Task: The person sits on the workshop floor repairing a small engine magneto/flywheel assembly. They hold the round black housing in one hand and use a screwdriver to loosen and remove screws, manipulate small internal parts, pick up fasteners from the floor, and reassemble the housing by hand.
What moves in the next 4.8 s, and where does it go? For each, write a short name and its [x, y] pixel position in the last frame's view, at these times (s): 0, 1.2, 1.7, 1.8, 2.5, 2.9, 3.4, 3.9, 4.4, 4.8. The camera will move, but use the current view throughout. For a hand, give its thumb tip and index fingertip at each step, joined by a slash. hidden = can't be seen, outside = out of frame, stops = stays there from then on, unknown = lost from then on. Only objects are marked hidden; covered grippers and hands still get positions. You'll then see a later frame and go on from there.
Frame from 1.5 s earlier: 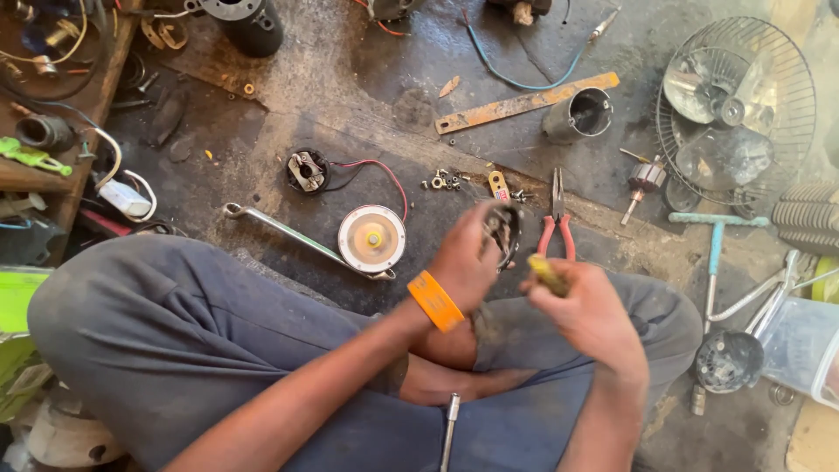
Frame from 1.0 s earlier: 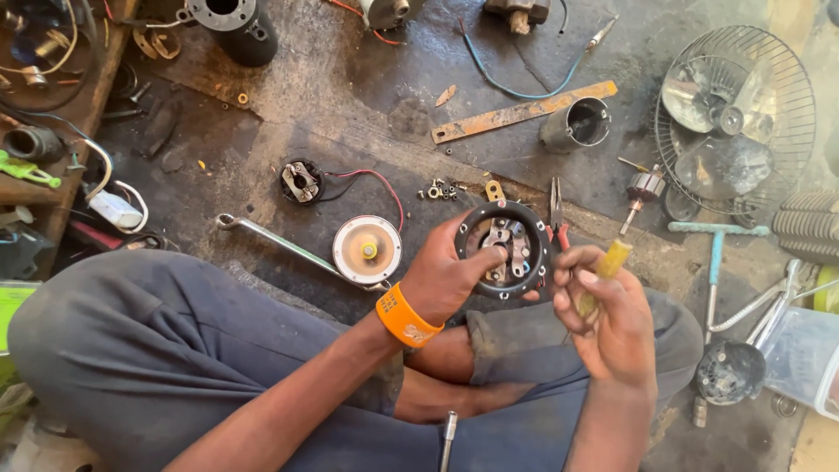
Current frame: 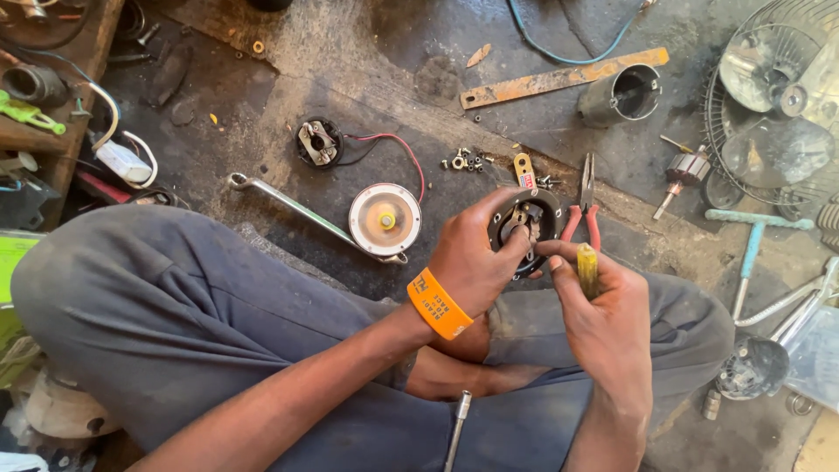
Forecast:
round black housing with metal contacts: [524, 233] [532, 230] [533, 228] [532, 228] [539, 235] [540, 234] [535, 230] [538, 231] [535, 223] [544, 223]
yellow-handled screwdriver: [589, 271] [648, 276] [646, 270] [635, 273] [595, 263] [587, 259] [585, 259] [591, 261] [613, 272] [598, 270]
left hand: [525, 226]/[524, 195] [526, 236]/[543, 213] [533, 239]/[546, 208] [532, 240]/[545, 209] [537, 248]/[550, 201] [541, 248]/[553, 199] [533, 241]/[552, 209] [531, 242]/[550, 214] [527, 231]/[547, 208] [541, 243]/[555, 190]
right hand: [553, 259]/[539, 248] [603, 264]/[600, 244] [589, 259]/[590, 240] [584, 258]/[584, 239] [561, 258]/[563, 244] [561, 251]/[563, 239] [560, 248]/[562, 232] [562, 248]/[562, 236] [578, 256]/[575, 241] [567, 261]/[560, 241]

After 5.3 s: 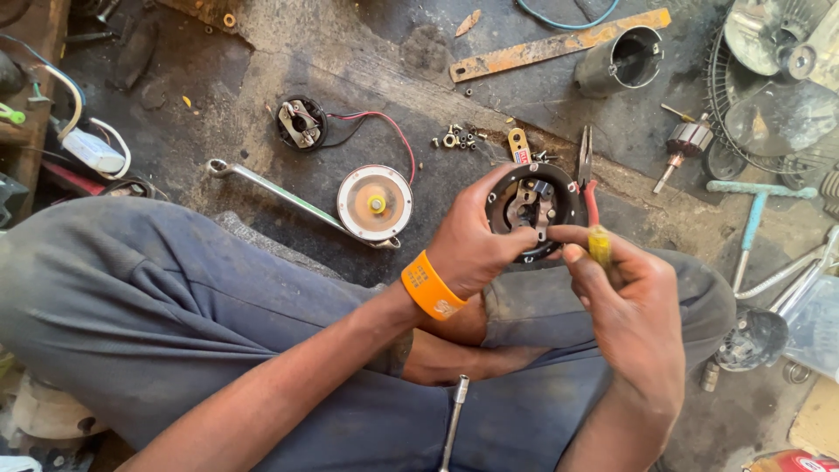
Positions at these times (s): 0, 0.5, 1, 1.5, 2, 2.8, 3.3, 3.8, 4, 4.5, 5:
round black housing with metal contacts: [532, 214] [539, 211] [547, 212] [538, 215] [534, 218] [514, 266] [509, 302] [544, 334] [551, 343] [547, 345] [553, 357]
yellow-handled screwdriver: [600, 252] [708, 257] [668, 249] [646, 257] [641, 259] [590, 319] [648, 410] [678, 386] [656, 387] [644, 400] [663, 414]
left hand: [537, 233]/[549, 184] [541, 231]/[556, 186] [546, 234]/[564, 187] [550, 238]/[560, 188] [549, 237]/[553, 196] [528, 293]/[540, 243] [519, 332]/[538, 273] [543, 381]/[582, 290] [548, 387]/[590, 292] [549, 387]/[589, 282] [550, 404]/[588, 323]
right hand: [568, 250]/[556, 231] [747, 235]/[692, 231] [684, 233]/[677, 235] [635, 244]/[637, 239] [626, 244]/[629, 232] [564, 303]/[572, 293] [627, 396]/[632, 370] [626, 377]/[635, 349] [592, 378]/[620, 348] [569, 394]/[604, 364] [613, 402]/[607, 368]

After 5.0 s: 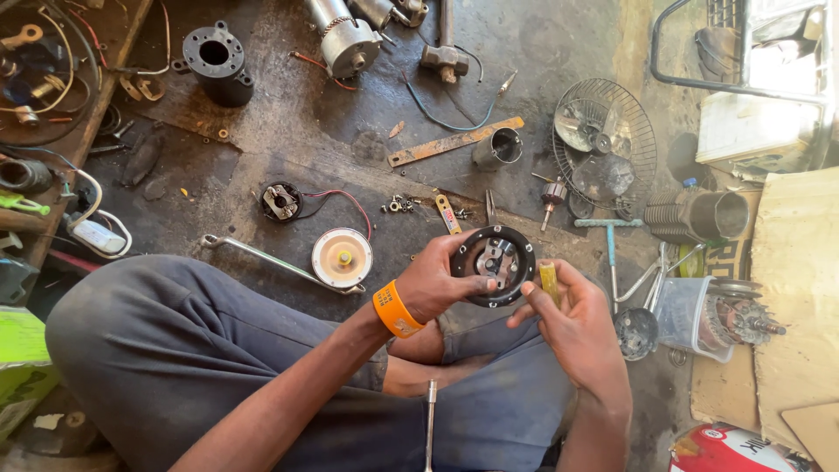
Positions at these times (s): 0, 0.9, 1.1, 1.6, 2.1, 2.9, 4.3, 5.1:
round black housing with metal contacts: [493, 266] [495, 280] [496, 286] [487, 270] [486, 275] [484, 282] [480, 277] [479, 276]
yellow-handled screwdriver: [549, 285] [534, 290] [520, 293] [539, 283] [538, 291] [538, 297] [626, 332] [570, 313]
left hand: [496, 286]/[506, 248] [500, 300]/[512, 263] [498, 306]/[513, 269] [488, 301]/[506, 252] [484, 298]/[505, 256] [485, 306]/[502, 262] stops
right hand: [526, 284]/[521, 274] [504, 298]/[522, 268] [504, 302]/[525, 272] [513, 285]/[508, 286] [512, 292]/[506, 287] [515, 299]/[504, 299] [632, 316]/[618, 305] [583, 313]/[574, 297]

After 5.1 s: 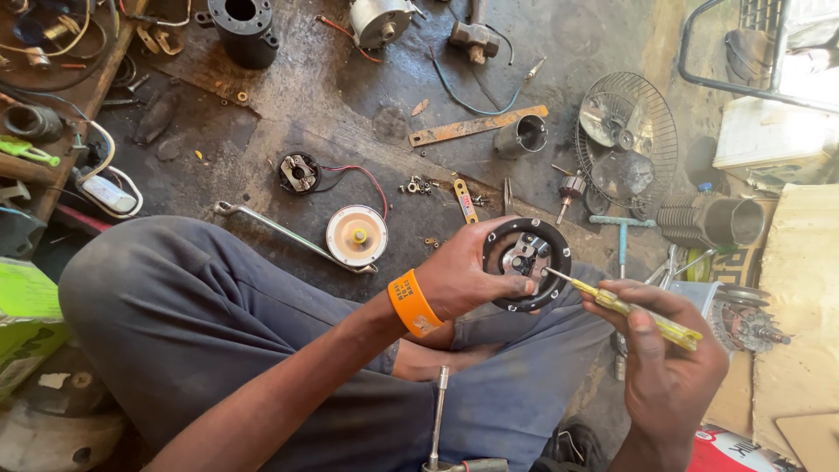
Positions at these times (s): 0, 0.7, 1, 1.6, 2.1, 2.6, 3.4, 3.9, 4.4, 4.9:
yellow-handled screwdriver: [624, 308] [618, 310] [627, 307] [610, 320] [631, 300] [610, 320] [643, 310] [590, 301] [580, 300] [571, 302]
left hand: [533, 292]/[546, 249] [527, 290]/[541, 245] [534, 294]/[548, 248] [534, 288]/[545, 244] [529, 299]/[548, 244] [532, 301]/[551, 246] [532, 298]/[551, 233] [518, 285]/[542, 225] [521, 284]/[538, 222] [522, 277]/[532, 223]
right hand: [641, 308]/[628, 292] [620, 314]/[616, 294] [635, 307]/[624, 286] [600, 321]/[598, 294] [651, 301]/[643, 280] [608, 324]/[614, 304] [660, 316]/[654, 296] [536, 293]/[558, 266] [536, 279]/[549, 257] [541, 271]/[565, 239]

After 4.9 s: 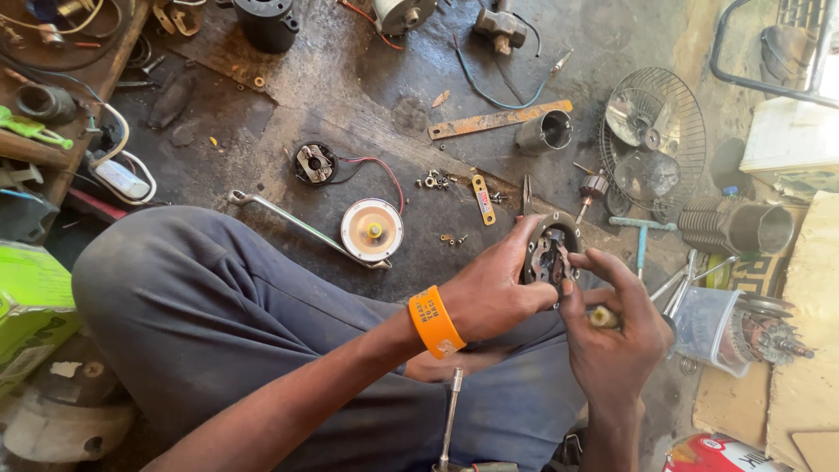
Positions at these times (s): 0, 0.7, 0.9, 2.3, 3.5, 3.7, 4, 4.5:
round black housing with metal contacts: [551, 258] [550, 264] [545, 264] [556, 278] [527, 236] [515, 222] [518, 219] [519, 216]
yellow-handled screwdriver: [602, 317] [621, 324] [614, 333] [663, 357] [606, 255] [574, 237] [569, 237] [564, 231]
left hand: [552, 290]/[563, 232] [550, 290]/[564, 234] [554, 267]/[561, 242] [561, 239]/[585, 258] [524, 241]/[541, 216] [514, 223]/[525, 193] [515, 224]/[524, 190] [523, 243]/[518, 177]
right hand: [570, 283]/[599, 250] [569, 288]/[612, 256] [569, 289]/[610, 263] [634, 333]/[639, 314] [577, 235]/[561, 230] [550, 217]/[540, 213] [551, 221]/[543, 219] [529, 229]/[532, 215]

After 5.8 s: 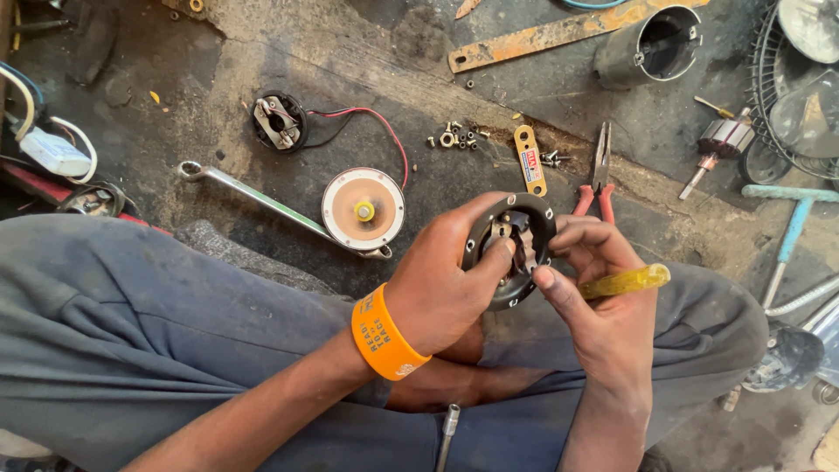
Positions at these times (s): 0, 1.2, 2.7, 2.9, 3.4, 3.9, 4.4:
round black housing with metal contacts: [510, 250] [498, 240] [500, 239] [499, 244] [498, 241] [499, 232] [497, 231]
yellow-handled screwdriver: [613, 285] [579, 260] [572, 278] [571, 279] [579, 274] [563, 289] [563, 290]
left hand: [509, 243]/[527, 216] [498, 235]/[519, 196] [500, 239]/[520, 209] [502, 235]/[518, 224] [500, 235]/[517, 218] [495, 227]/[521, 201] [496, 228]/[522, 202]
right hand: [539, 273]/[559, 245] [541, 253]/[553, 239] [521, 264]/[544, 221] [527, 258]/[538, 218] [535, 248]/[540, 224] [531, 265]/[530, 241] [530, 267]/[530, 239]

